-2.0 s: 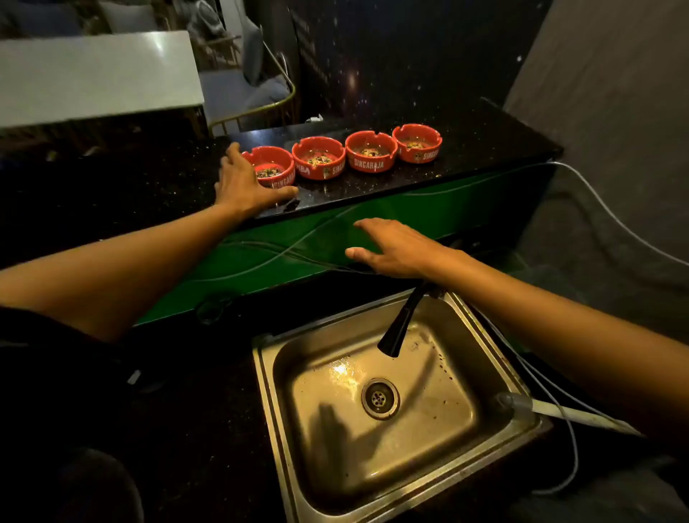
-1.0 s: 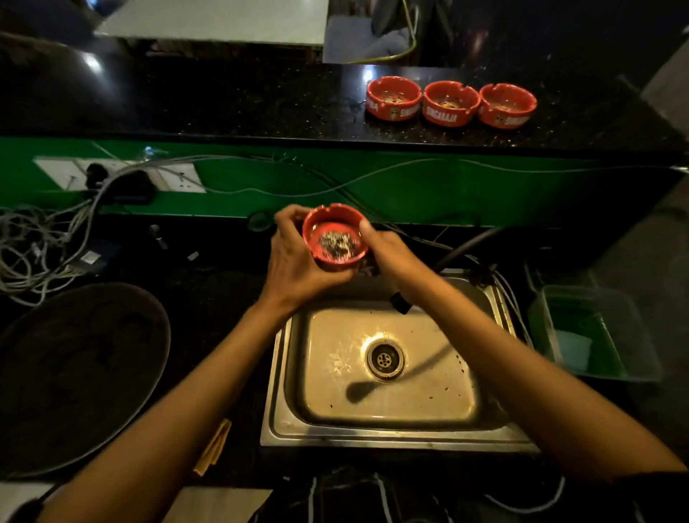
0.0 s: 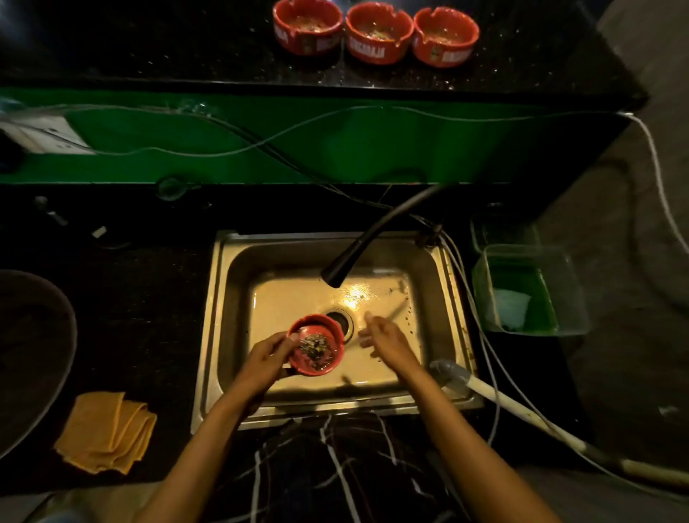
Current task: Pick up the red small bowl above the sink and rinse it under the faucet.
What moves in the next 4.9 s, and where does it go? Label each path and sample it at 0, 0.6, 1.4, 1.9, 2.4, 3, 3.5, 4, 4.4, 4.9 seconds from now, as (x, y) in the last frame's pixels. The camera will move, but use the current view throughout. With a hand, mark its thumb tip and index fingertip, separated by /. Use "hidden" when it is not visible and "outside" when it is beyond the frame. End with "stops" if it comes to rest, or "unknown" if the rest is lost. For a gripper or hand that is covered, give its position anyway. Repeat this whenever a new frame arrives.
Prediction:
small red bowl (ashtray): (315, 345) (286, 326) (288, 323) (289, 324) (286, 331) (317, 314) (324, 312) (309, 320) (329, 311) (314, 308)
left hand: (297, 337)/(305, 338) (265, 319)/(273, 320) (269, 315)/(275, 315) (268, 318)/(275, 317) (267, 327)/(270, 326) (300, 309)/(297, 306) (305, 311)/(308, 306) (293, 301)/(292, 316) (307, 298)/(314, 294) (296, 309)/(292, 310)
right hand: (366, 312)/(358, 327) (426, 262)/(430, 227) (415, 262)/(422, 226) (407, 258)/(418, 226) (328, 324)/(324, 326) (337, 313)/(332, 313) (344, 303)/(344, 296) (329, 319)/(325, 329) (343, 317)/(351, 310) (331, 299)/(330, 291)

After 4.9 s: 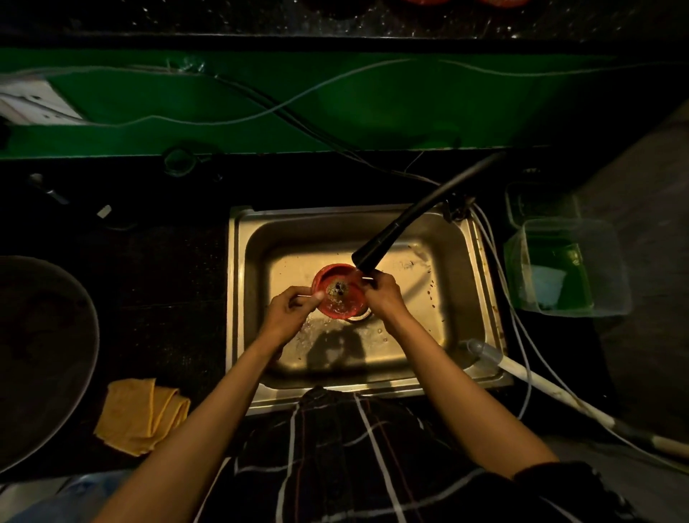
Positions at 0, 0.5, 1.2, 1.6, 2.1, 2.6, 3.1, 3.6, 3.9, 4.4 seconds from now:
small red bowl (ashtray): (340, 291) (350, 294) (335, 285) (359, 288) (330, 289) (361, 286) (345, 288) (358, 290) (368, 278) (336, 283)
left hand: (323, 295)/(317, 294) (331, 273)/(334, 291) (321, 282)/(317, 265) (343, 288)/(345, 275) (320, 286)/(310, 288) (343, 274)/(345, 268) (334, 304)/(323, 289) (337, 274)/(339, 294) (350, 287)/(353, 279) (327, 266)/(317, 280)
right hand: (357, 282)/(355, 272) (362, 299)/(367, 309) (349, 310)/(345, 297) (374, 291)/(385, 285) (347, 292)/(342, 297) (376, 301)/(383, 295) (360, 285)/(358, 281) (370, 290)/(374, 302) (383, 278)/(390, 270) (347, 300)/(342, 297)

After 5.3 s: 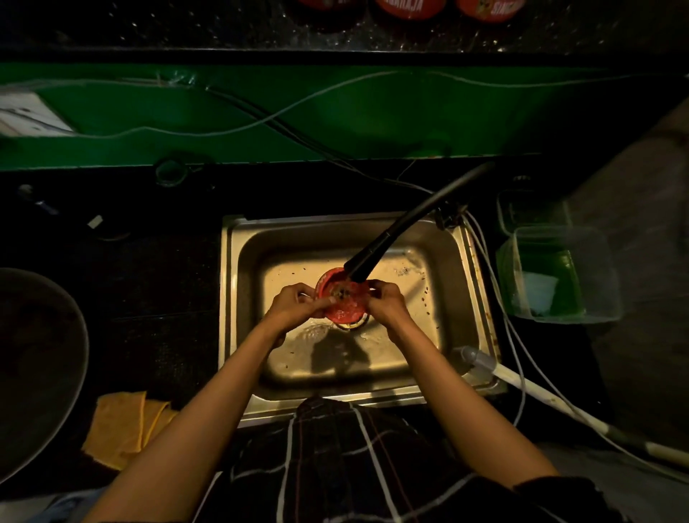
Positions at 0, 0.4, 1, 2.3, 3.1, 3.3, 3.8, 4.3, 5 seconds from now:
left hand: (336, 302)/(321, 301) (329, 284)/(331, 290) (324, 287)/(330, 305) (333, 306)/(322, 290) (348, 286)/(338, 280) (328, 285)/(317, 287) (339, 309)/(330, 290) (328, 282)/(324, 286) (336, 317)/(330, 302)
right hand: (353, 292)/(355, 287) (362, 303)/(357, 307) (358, 319)/(353, 289) (349, 291)/(355, 278) (370, 291)/(365, 294) (352, 284)/(351, 301) (359, 303)/(366, 283) (352, 290)/(352, 299) (357, 301)/(363, 279)

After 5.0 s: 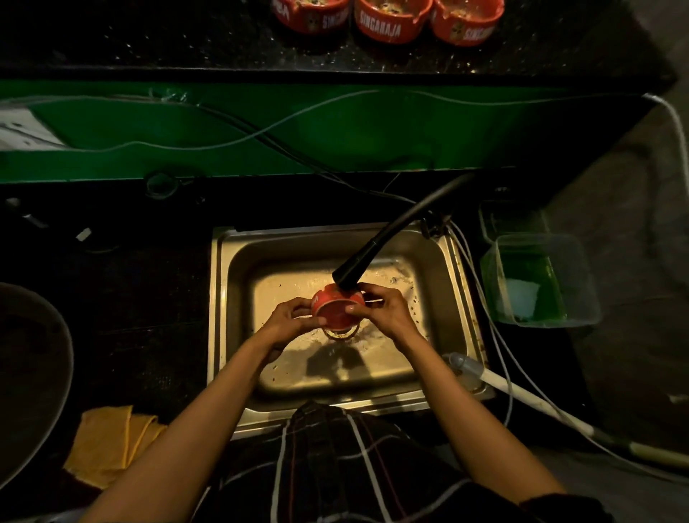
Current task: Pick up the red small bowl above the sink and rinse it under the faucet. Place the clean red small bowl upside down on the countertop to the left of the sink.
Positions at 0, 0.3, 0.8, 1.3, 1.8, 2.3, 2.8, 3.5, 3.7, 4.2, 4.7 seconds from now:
small red bowl (ashtray): (338, 308) (318, 302) (341, 310) (319, 346) (291, 355) (253, 348) (174, 306) (191, 265) (183, 266) stops
left hand: (325, 325)/(319, 311) (305, 302)/(300, 299) (346, 316)/(329, 290) (333, 383)/(310, 317) (317, 391)/(272, 339) (274, 383)/(232, 335) (185, 328)/(138, 296) (189, 292)/(151, 244) (187, 294)/(146, 253) (254, 291)/(249, 273) (298, 81)/(278, 47)
right hand: (345, 309)/(351, 288) (328, 297)/(333, 286) (357, 309)/(354, 324) (329, 334)/(335, 341) (312, 339)/(309, 351) (301, 348)/(296, 345) (260, 342)/(256, 341) (249, 344)/(249, 341) (244, 339)/(245, 334) (271, 297)/(275, 290) (364, 148)/(371, 125)

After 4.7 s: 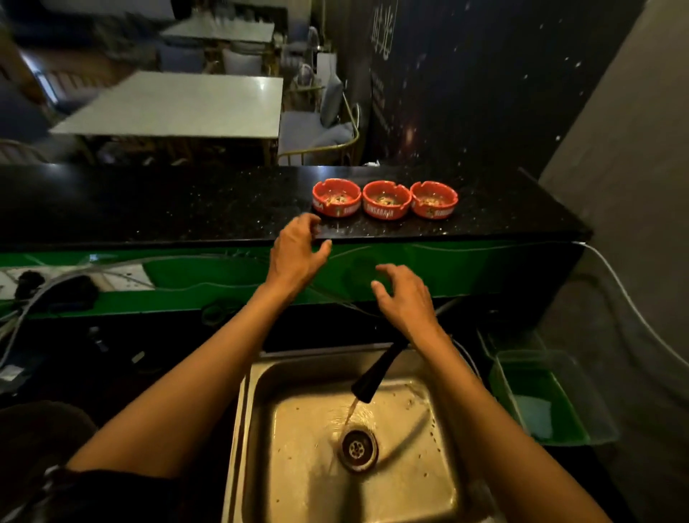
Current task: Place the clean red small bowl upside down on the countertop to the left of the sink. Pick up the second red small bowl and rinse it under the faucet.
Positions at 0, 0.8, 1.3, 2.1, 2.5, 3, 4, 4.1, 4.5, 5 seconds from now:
small red bowl (ashtray): (337, 197) (340, 195) (324, 214) (329, 407) (351, 438) (342, 421) (346, 424) (339, 431) (366, 424) (344, 421)
left hand: (330, 244)/(318, 227) (362, 208)/(318, 170) (351, 231)/(302, 187) (355, 436)/(310, 378) (347, 431)/(332, 409) (328, 435)/(323, 413) (341, 417)/(329, 410) (330, 415)/(320, 413) (350, 430)/(352, 423) (335, 412)/(326, 409)
right hand: (375, 283)/(378, 268) (375, 265)/(378, 227) (366, 260)/(377, 232) (348, 412)/(345, 431) (366, 435)/(361, 452) (363, 422)/(353, 415) (356, 441)/(349, 437) (353, 447)/(347, 448) (379, 418)/(383, 418) (354, 436)/(350, 436)

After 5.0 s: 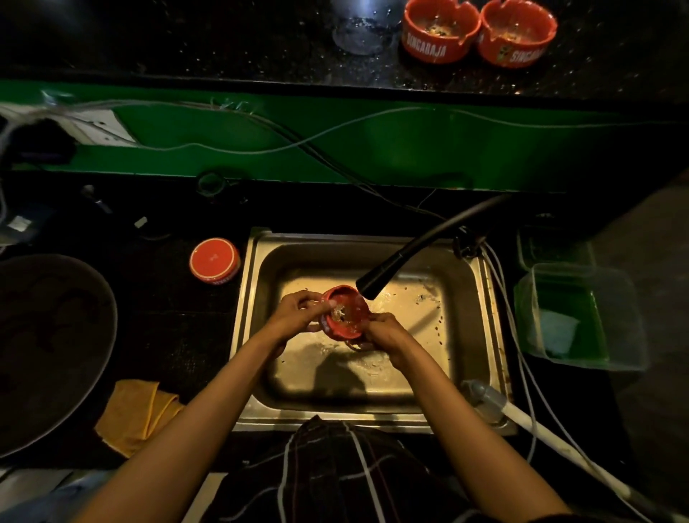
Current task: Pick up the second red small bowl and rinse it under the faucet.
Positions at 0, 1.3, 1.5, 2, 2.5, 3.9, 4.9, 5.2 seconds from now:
small red bowl (ashtray): (344, 313) (372, 314) (365, 312) (351, 310) (365, 314) (348, 322) (353, 317) (345, 312)
left hand: (335, 305)/(327, 300) (355, 316)/(357, 320) (355, 328)/(348, 313) (341, 293)/(339, 301) (347, 332)/(345, 316) (336, 331)/(328, 314) (349, 335)/(339, 309) (338, 314)/(332, 297)
right hand: (352, 329)/(349, 328) (382, 310)/(392, 321) (381, 308)/(383, 302) (360, 327)/(356, 331) (380, 316)/(380, 305) (371, 319)/(361, 328) (363, 323)/(366, 302) (356, 328)/(363, 304)

